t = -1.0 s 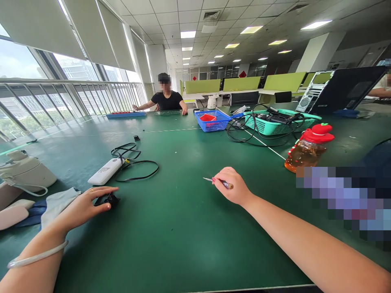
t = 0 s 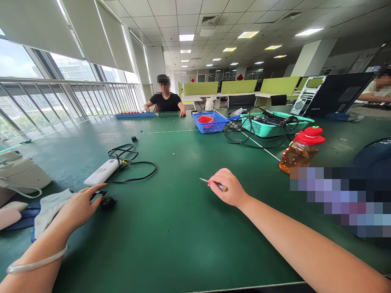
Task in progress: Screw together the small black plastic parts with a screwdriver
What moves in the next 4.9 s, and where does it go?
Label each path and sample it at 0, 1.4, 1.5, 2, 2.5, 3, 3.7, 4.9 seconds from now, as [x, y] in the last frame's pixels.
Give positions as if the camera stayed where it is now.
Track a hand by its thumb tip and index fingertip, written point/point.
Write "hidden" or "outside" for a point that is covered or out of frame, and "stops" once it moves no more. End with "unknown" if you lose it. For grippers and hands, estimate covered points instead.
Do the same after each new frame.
small screwdriver: [216, 185] [214, 187] [214, 185] [212, 190] [209, 193] [207, 193] [204, 195] [203, 193]
black plastic housing: [108, 203] [178, 215] [193, 205] [192, 179] [190, 177] stops
right hand: [210, 181]/[211, 189] [208, 184]/[209, 191] [208, 183]/[210, 190] [207, 186]/[208, 193] [205, 193]/[203, 194] [205, 194]/[201, 195] [204, 198]/[199, 197] [205, 195]/[197, 191]

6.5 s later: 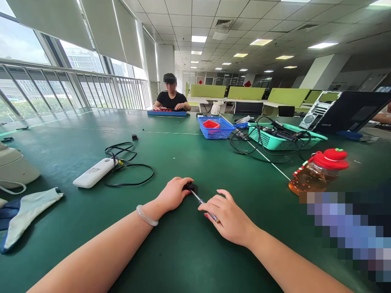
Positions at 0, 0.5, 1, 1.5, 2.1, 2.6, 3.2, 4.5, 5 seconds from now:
small screwdriver: [206, 208] [207, 207] [208, 206] [211, 203] [212, 202] [213, 196] [214, 204] [222, 185] [222, 184]
left hand: [188, 191]/[194, 181] [189, 190]/[193, 182] [189, 191]/[193, 180] [189, 190]/[194, 182] [191, 193]/[196, 182] [192, 193]/[195, 182] [194, 197]/[197, 183] [187, 186]/[190, 183] [197, 197]/[202, 189]
right hand: [208, 213]/[199, 213] [210, 212]/[202, 212] [211, 210]/[202, 209] [211, 206]/[203, 202] [209, 202]/[206, 201] [211, 195]/[206, 196] [211, 203]/[205, 206] [220, 185]/[216, 183] [221, 184]/[216, 182]

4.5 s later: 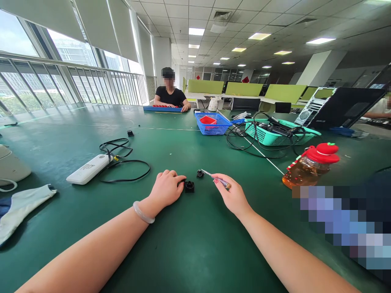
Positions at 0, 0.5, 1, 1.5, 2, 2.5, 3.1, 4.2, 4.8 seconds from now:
small screwdriver: [218, 179] [217, 179] [212, 187] [221, 186] [220, 183] stops
black plastic housing: [189, 186] [190, 188] [186, 187] [190, 191] [189, 193] [120, 199] [89, 201] [98, 197] [96, 199]
small black plastic insert: [200, 173] [199, 174] [189, 182] [192, 187] hidden hidden hidden hidden [84, 198]
left hand: [182, 182]/[186, 178] [192, 192]/[197, 184] [191, 189]/[192, 174] [197, 193]/[197, 182] [193, 197]/[192, 193] [129, 203]/[129, 197] [99, 204]/[104, 196] [96, 190]/[105, 185] [86, 187]/[93, 186]
right hand: [215, 180]/[211, 178] [216, 178]/[211, 177] [212, 186]/[206, 187] [221, 182]/[216, 189] [218, 172]/[217, 188] [212, 175]/[215, 190] [216, 175]/[217, 190] stops

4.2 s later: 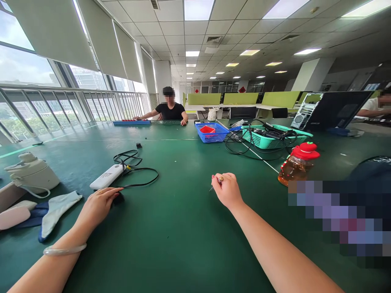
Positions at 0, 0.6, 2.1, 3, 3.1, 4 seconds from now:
black plastic housing: [117, 199] [116, 201] [116, 201] [117, 201] [118, 202] [201, 187]
small black plastic insert: hidden [106, 200] [101, 192] hidden hidden hidden
left hand: [117, 192]/[123, 189] [110, 190]/[113, 190] [104, 194]/[100, 190] [122, 201]/[122, 194] [123, 201]/[122, 194] [203, 189]/[206, 186]

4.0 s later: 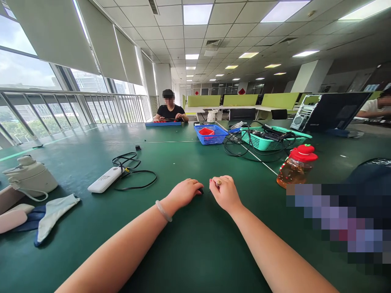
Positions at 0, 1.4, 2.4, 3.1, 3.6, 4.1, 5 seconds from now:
small screwdriver: [215, 184] [204, 192] [199, 207] [202, 198] stops
left hand: [201, 192]/[204, 189] [195, 191]/[197, 181] stops
right hand: [212, 179]/[216, 191] [204, 190]/[201, 195] [193, 205]/[195, 208] [197, 194]/[200, 201] stops

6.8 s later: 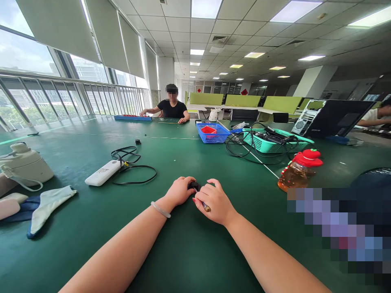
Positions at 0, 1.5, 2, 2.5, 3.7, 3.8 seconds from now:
small screwdriver: [202, 203] [216, 187] [214, 189] [211, 193] [212, 190] [212, 188]
right hand: [196, 197]/[199, 202] [213, 177]/[212, 189] [209, 179]/[210, 192] [205, 185]/[207, 198] [207, 182]/[207, 193] [208, 181]/[208, 192]

